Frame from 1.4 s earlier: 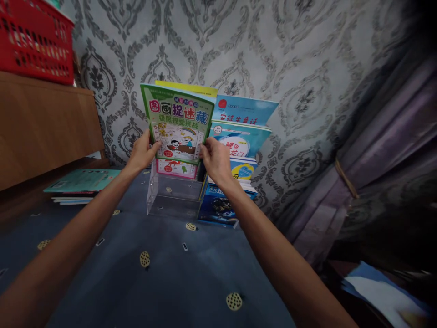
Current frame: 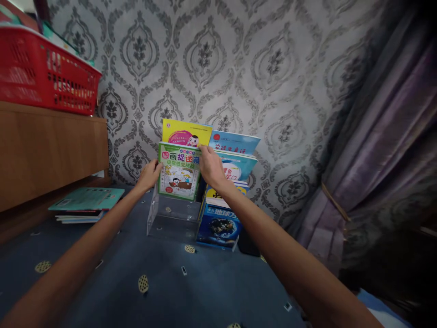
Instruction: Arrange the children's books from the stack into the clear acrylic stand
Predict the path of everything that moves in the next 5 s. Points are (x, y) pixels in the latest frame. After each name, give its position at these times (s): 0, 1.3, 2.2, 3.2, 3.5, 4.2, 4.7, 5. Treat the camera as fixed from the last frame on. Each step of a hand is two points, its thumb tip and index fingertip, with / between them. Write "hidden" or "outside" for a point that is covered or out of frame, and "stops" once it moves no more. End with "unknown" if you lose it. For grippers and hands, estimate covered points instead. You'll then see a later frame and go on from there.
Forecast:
left hand: (161, 164)/(161, 169) (161, 161)/(161, 168) (163, 154)/(163, 162) (165, 158)/(163, 162) (164, 158)/(163, 163) (163, 161)/(162, 166) (154, 170)/(155, 170) (131, 201)/(127, 193)
right hand: (204, 158)/(195, 148) (201, 151)/(193, 152) (202, 150)/(198, 148) (200, 156)/(194, 150) (199, 157)/(193, 151) (195, 160)/(190, 148) (194, 162)/(189, 147) (177, 205)/(165, 192)

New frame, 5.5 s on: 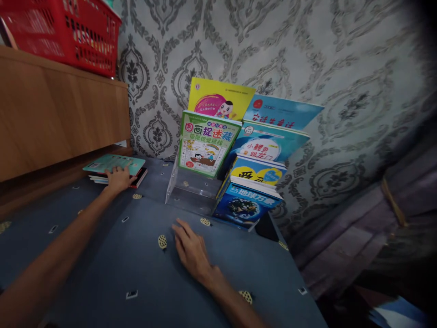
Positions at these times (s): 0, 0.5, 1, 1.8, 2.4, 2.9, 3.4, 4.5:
teal and white Journey to the West book: (115, 166) (115, 172) (113, 178) (112, 191) (110, 211) (111, 224) (124, 247) (200, 232)
left hand: (137, 176)/(128, 170) (131, 183)/(124, 177) (109, 186)/(118, 177) (109, 204)/(120, 192) (100, 227)/(120, 214) (101, 241)/(121, 227) unknown
right hand: (179, 238)/(169, 227) (179, 238)/(171, 229) (179, 238)/(171, 230) (179, 239)/(171, 234) (178, 239)/(170, 235) (173, 246)/(165, 235) (164, 260)/(158, 247) (205, 240)/(197, 231)

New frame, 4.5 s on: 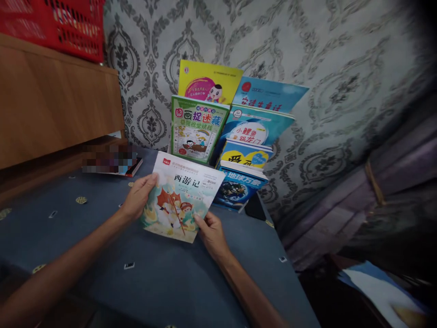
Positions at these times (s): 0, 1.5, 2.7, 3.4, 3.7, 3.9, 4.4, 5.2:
teal and white Journey to the West book: (181, 198) (182, 200) (179, 203) (159, 238) stops
left hand: (161, 175)/(166, 183) (170, 207)/(174, 200) (159, 184)/(168, 192) (164, 205)/(161, 212) (165, 210)/(166, 206) (173, 212)/(179, 207) (181, 218)/(189, 214) (191, 242)/(199, 235)
right hand: (194, 216)/(188, 209) (187, 219)/(186, 211) (191, 217)/(184, 216) (200, 215)/(197, 216) (201, 220)/(196, 223) (199, 223)/(196, 221) (202, 219)/(197, 220) (209, 218)/(204, 222)

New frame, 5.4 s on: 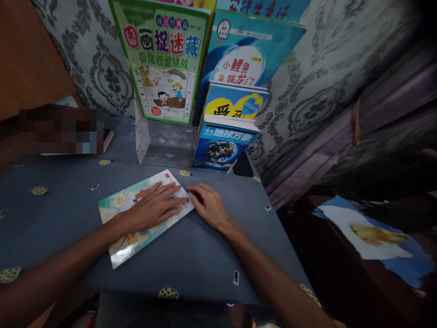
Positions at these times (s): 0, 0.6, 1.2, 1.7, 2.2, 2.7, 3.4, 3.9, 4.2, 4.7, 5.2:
teal and white Journey to the West book: (143, 216) (144, 216) (146, 215) (156, 216) (158, 210) stops
left hand: (178, 210)/(186, 201) (142, 188)/(150, 180) (118, 196)/(129, 188) (127, 217)/(125, 222) (132, 202)/(136, 189) (133, 205)/(138, 191) (138, 203)/(139, 194) (150, 203)/(157, 197) (172, 239)/(199, 239) (166, 215)/(176, 210) (140, 189)/(138, 175)
right hand: (190, 193)/(184, 191) (177, 196)/(169, 190) (162, 184)/(156, 176) (155, 184)/(141, 181) (141, 209)/(131, 201) (138, 249)/(124, 237) (166, 186)/(162, 176) (173, 179)/(168, 171) (173, 179)/(169, 170) (177, 206)/(174, 192) (173, 215)/(174, 197)

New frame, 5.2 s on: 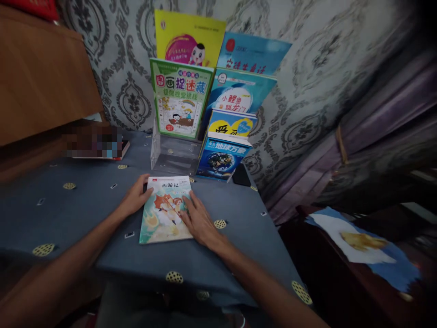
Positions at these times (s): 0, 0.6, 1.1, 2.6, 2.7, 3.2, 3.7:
right hand: (180, 212)/(181, 197) (179, 210)/(182, 195) (180, 205)/(187, 183) (188, 185)/(184, 184) (187, 184)/(181, 183) (188, 183)/(183, 183) (188, 182)/(183, 187)

